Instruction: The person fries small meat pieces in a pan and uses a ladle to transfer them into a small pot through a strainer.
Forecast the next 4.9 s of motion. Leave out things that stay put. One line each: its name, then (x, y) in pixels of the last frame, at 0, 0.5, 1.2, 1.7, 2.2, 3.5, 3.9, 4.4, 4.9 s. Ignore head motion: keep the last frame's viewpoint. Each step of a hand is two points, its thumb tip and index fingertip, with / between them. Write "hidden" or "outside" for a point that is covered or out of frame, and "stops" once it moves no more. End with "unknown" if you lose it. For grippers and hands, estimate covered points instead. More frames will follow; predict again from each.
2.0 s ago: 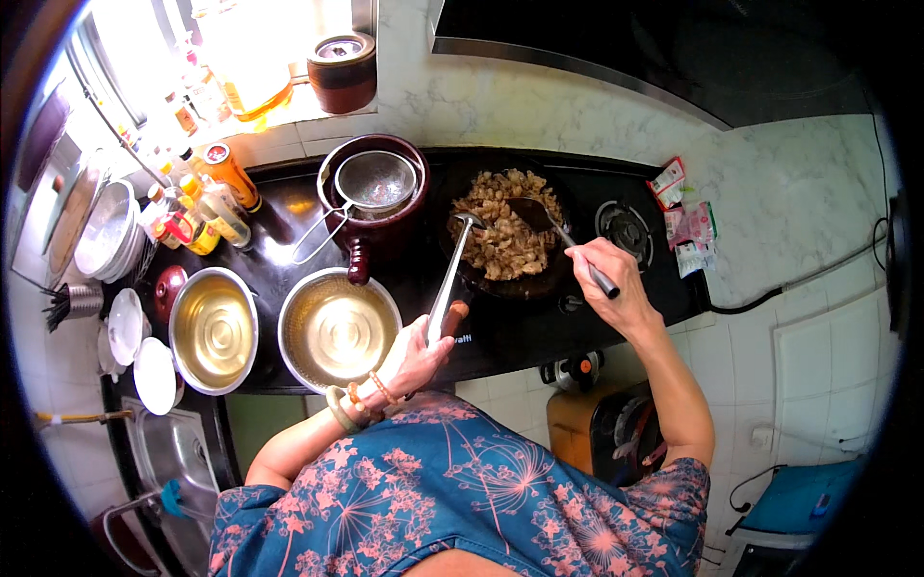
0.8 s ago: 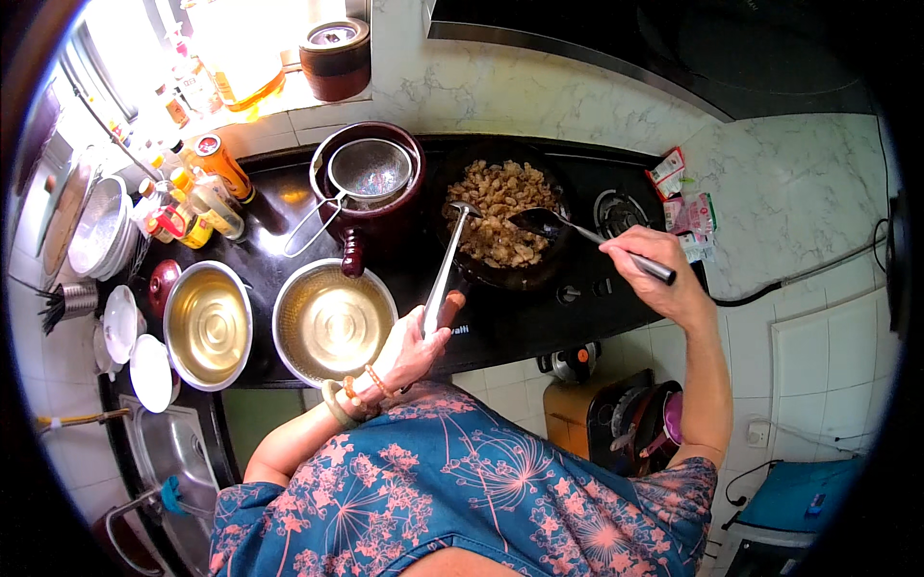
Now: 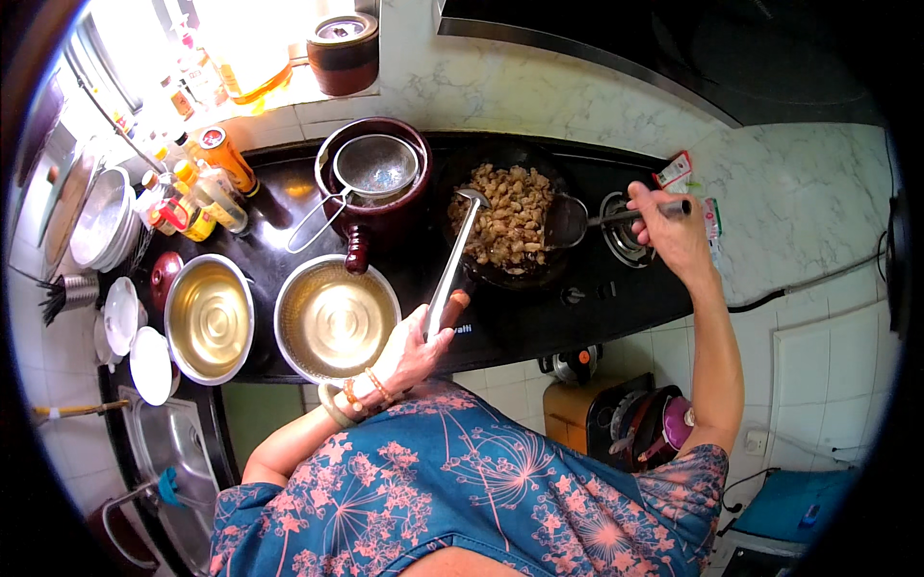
metal spatula: (606, 219) (551, 235) (607, 261) (591, 217) (599, 231) (569, 200) (585, 271) (568, 236) (565, 247)
right hand: (632, 188)/(637, 218) (604, 195)/(580, 223) (649, 203)/(639, 231) (646, 185)/(626, 205) (622, 202)/(616, 222) (591, 214)/(581, 213) (616, 298)/(606, 290) (589, 266)/(582, 256) (594, 270)/(585, 265)

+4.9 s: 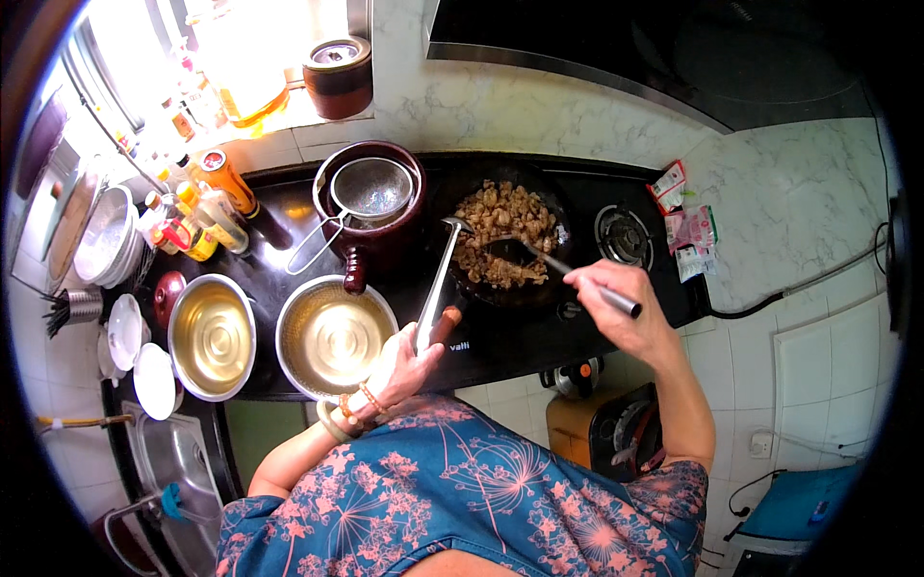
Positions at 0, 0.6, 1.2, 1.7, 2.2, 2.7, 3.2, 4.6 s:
metal spatula: (556, 264) (545, 261) (557, 295) (572, 242) (572, 247) stops
steel ladle: (442, 271) (446, 273) (446, 275) (447, 278) (490, 284) (516, 298) (577, 273) (554, 267)
left hand: (440, 347)/(431, 336) (441, 347)/(432, 337) (441, 350)/(428, 344) (443, 347)/(430, 333) (465, 339)/(461, 358) (494, 347)/(484, 352) (460, 327)/(442, 326) (446, 353)/(451, 343)
right hand: (584, 286)/(576, 281) (562, 287)/(558, 278) (581, 323)/(572, 312) (592, 276)/(590, 263) (619, 287)/(610, 284) (512, 345)/(510, 316) (594, 271)/(588, 270) (560, 259)/(550, 263)

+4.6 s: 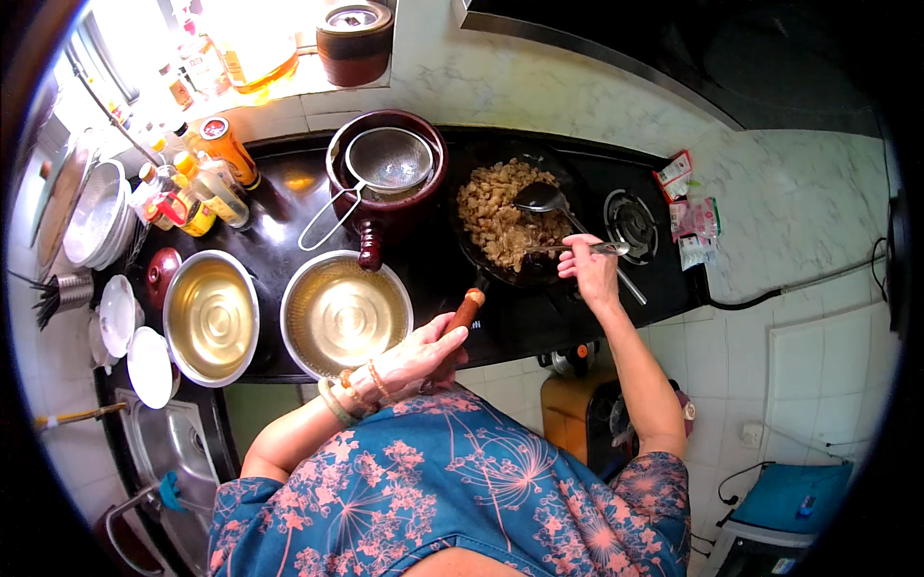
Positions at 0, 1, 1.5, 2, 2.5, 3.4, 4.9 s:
steel ladle: (570, 248) (574, 223) (574, 214) (577, 181) (441, 138) (560, 254) (575, 174)
left hand: (467, 334)/(468, 323) (290, 196)/(314, 221) (335, 196)/(351, 229) (333, 190)/(342, 226) (335, 189)/(343, 224) (329, 186)/(335, 222) (333, 185)/(335, 221)
right hand: (577, 240)/(565, 244) (612, 209)/(597, 215) (611, 199)/(596, 204) (620, 164)/(602, 169) (470, 131)/(457, 134) (572, 261)/(567, 259) (616, 157)/(599, 161)

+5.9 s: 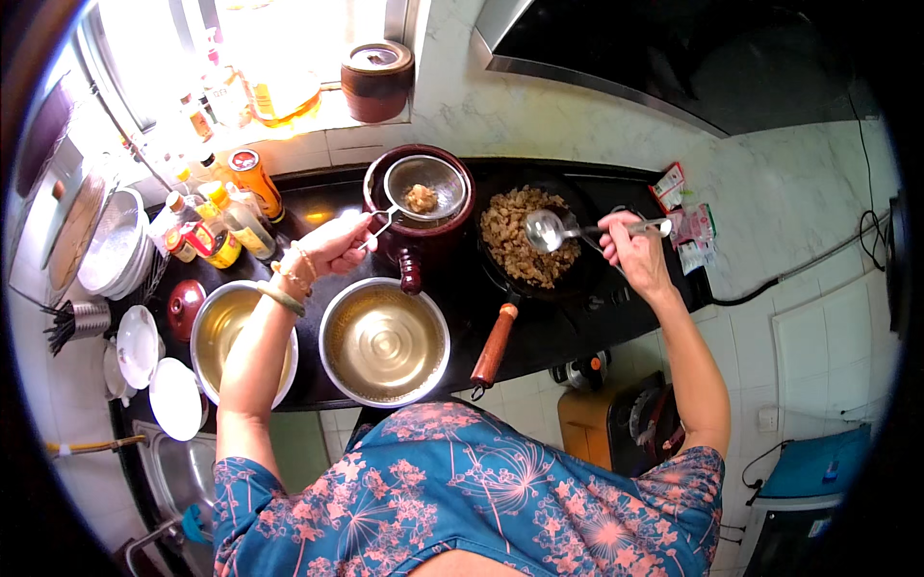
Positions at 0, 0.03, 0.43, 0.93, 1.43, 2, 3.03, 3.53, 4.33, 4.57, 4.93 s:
steel ladle: (592, 229) (596, 243) (583, 270) (592, 253) (588, 234) (588, 220) (490, 198) (541, 284) (536, 300) stops
right hand: (613, 222)/(602, 231) (616, 233)/(606, 243) (597, 261)/(590, 267) (625, 242)/(612, 246) (620, 219)/(607, 225) (619, 204)/(607, 208) (502, 228)/(496, 215) (554, 304)/(556, 292) (591, 299)/(600, 309) (589, 305)/(597, 307) (555, 346)/(572, 319)

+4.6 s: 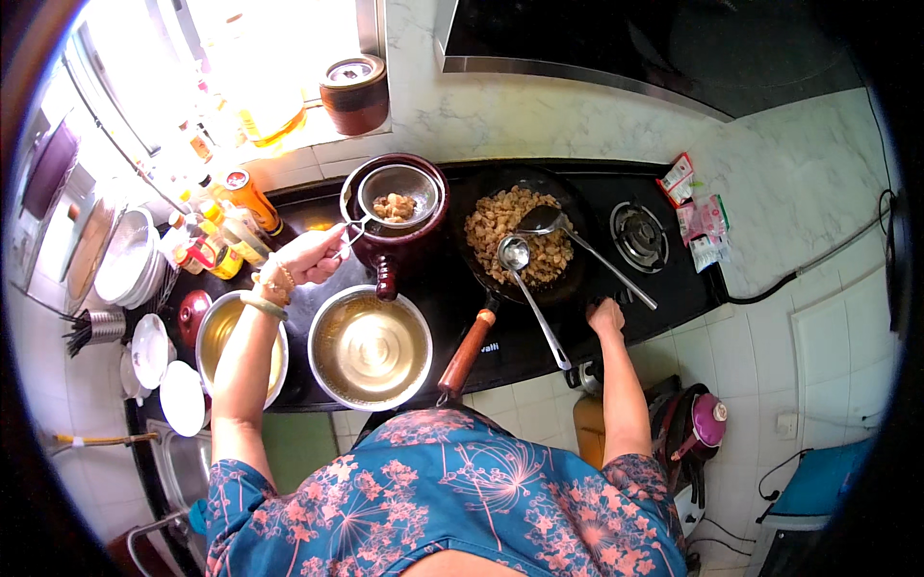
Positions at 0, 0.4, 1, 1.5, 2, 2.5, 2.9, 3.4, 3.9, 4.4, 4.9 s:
steel ladle: (533, 303) (531, 302) (579, 278) (570, 275) (578, 261) (572, 244) (575, 217) (554, 175) (443, 187) (574, 247) (564, 274)
right hand: (589, 306)/(599, 308) (542, 351)/(560, 322) (595, 280)/(594, 288) (600, 257)/(589, 268) (627, 239)/(616, 253) (618, 217)/(609, 233) (626, 183)/(617, 200) (609, 129)/(601, 146) (447, 198)/(452, 204) (610, 224)/(600, 245) (588, 259)/(580, 270)

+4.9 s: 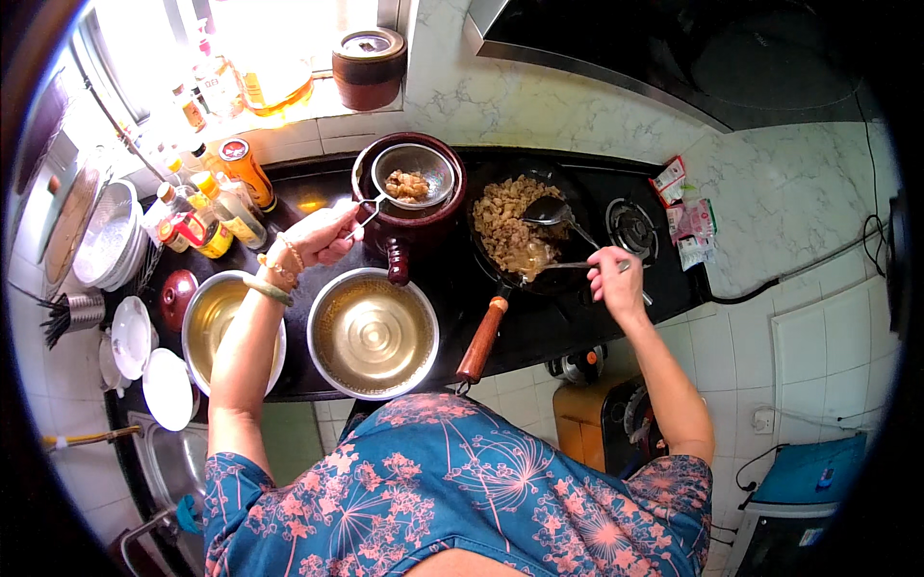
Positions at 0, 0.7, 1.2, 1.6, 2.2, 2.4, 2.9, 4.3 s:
steel ladle: (572, 265) (588, 239) (588, 228) (594, 208) (463, 171) (480, 166) (596, 270) (593, 224)
right hand: (600, 253)/(591, 263) (644, 222)/(631, 234) (643, 206)/(632, 220) (653, 183)/(642, 197) (490, 180)/(491, 185) (517, 210)/(515, 207) (607, 279)/(610, 286) (649, 206)/(637, 218)

